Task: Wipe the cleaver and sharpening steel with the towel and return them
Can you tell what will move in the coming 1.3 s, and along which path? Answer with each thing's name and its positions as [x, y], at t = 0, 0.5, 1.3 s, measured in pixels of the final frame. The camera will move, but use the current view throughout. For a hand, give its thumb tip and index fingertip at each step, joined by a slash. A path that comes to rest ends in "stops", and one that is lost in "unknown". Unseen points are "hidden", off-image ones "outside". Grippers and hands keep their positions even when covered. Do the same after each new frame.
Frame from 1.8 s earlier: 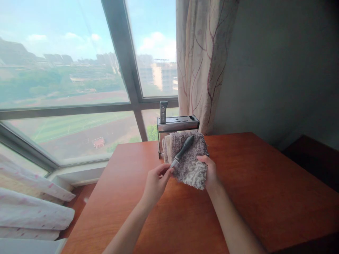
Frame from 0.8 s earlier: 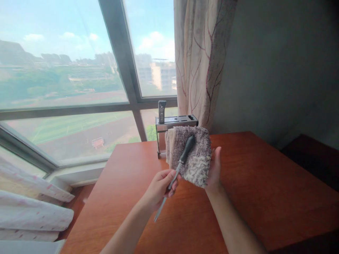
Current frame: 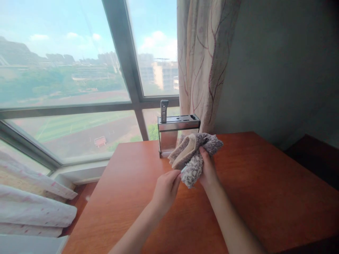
black-handled sharpening steel: [184, 169] [189, 178] [186, 178]
left hand: [183, 177]/[183, 183] [188, 179]/[186, 193] [185, 179]/[185, 193]
right hand: [200, 147]/[197, 141] [207, 151]/[197, 146] [211, 153]/[196, 145]

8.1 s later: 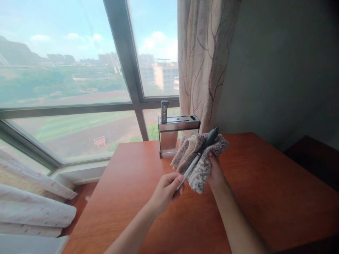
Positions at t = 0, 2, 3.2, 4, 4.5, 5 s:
black-handled sharpening steel: [193, 165] [192, 166] [182, 160] [183, 160] [179, 158] [173, 154]
fluffy gray patterned towel: [200, 159] hidden [196, 157] [190, 161] [197, 159] [177, 170]
left hand: [183, 176]/[185, 188] [185, 175]/[186, 187] [177, 168]/[181, 176] [180, 171]/[181, 179] [173, 167]/[177, 174] [174, 167]/[174, 172]

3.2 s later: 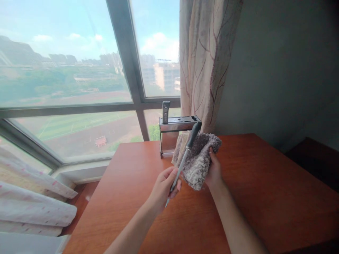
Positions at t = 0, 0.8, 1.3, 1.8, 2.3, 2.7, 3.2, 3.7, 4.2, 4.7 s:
black-handled sharpening steel: [183, 161] [184, 161] [179, 158] [174, 155] [186, 153] [206, 146] [199, 141] [199, 140] [189, 144] [184, 142]
fluffy gray patterned towel: [197, 158] [191, 162] [198, 159] [178, 171] [179, 169] [194, 162] [189, 165] [189, 165] [182, 173] [180, 171]
left hand: [178, 168]/[182, 176] [181, 172]/[182, 180] [174, 168]/[178, 174] [175, 167]/[175, 173] [180, 179]/[182, 182] [188, 189]/[191, 194] [186, 186]/[190, 189] [186, 185]/[190, 188] [173, 157]/[174, 163] [191, 116]/[188, 119]
right hand: [209, 148]/[199, 145] [192, 155]/[191, 154] [199, 150]/[200, 149] [189, 161]/[175, 166] [184, 158]/[183, 156] [202, 151]/[200, 150] [195, 153]/[193, 151] [194, 153]/[192, 152] [185, 160]/[184, 157] [182, 163]/[181, 158]

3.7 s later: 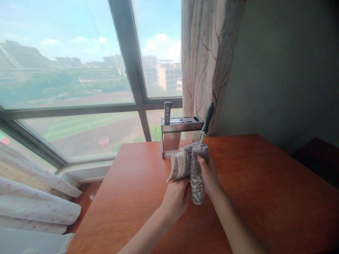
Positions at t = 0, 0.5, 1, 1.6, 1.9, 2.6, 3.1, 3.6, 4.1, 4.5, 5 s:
black-handled sharpening steel: [201, 141] [191, 144] [186, 142] [184, 67] [180, 70] [180, 82] [182, 93] [183, 112] [182, 114] stops
fluffy gray patterned towel: [191, 166] [184, 174] [182, 172] [188, 180] [188, 179] [188, 179] [188, 179] [188, 179] [188, 180] [189, 179] [196, 181]
left hand: [188, 187]/[192, 189] [175, 158]/[176, 164] [193, 116]/[190, 120] [185, 38]/[183, 40] [179, 44]/[180, 42] [180, 56]/[181, 54] [183, 67]/[183, 67] [183, 103]/[186, 94] [180, 111]/[184, 104] [188, 104]/[191, 95] [184, 172]/[189, 165]
right hand: [197, 154]/[194, 153] [187, 161]/[185, 158] [184, 164]/[183, 158] [192, 170]/[190, 164] [192, 170]/[191, 164] [192, 170]/[191, 165] [192, 170]/[191, 165] [192, 170]/[191, 164] [192, 170]/[191, 164] [194, 169]/[193, 163] [205, 159]/[190, 160]

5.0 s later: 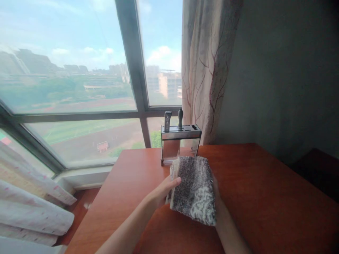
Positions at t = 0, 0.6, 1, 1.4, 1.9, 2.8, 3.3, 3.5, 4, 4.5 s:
black-handled sharpening steel: [180, 125] [180, 125] [180, 125] [180, 125] [180, 125] [180, 125] [180, 125] [180, 125] [190, 126] [209, 125]
fluffy gray patterned towel: [193, 189] [186, 186] [185, 187] [183, 188] [188, 187] [212, 186] stops
metal and clear knife holder: [180, 144] [180, 144] [180, 144] [180, 144] [180, 144] [180, 144] [180, 144] [179, 144] [189, 144] [208, 143]
left hand: [181, 180]/[186, 173] [179, 178]/[179, 172] [177, 179]/[178, 171] [172, 176]/[181, 176] [181, 184]/[179, 173] [212, 193]/[209, 173] [168, 165]/[167, 157] [166, 161]/[158, 149] [183, 166]/[175, 147] unknown
right hand: [202, 167]/[188, 167] [199, 181]/[200, 170] [185, 201]/[183, 179] [189, 196]/[182, 182] [202, 183]/[203, 172] [218, 180]/[214, 169] [209, 164]/[209, 154] [196, 153]/[200, 141] unknown

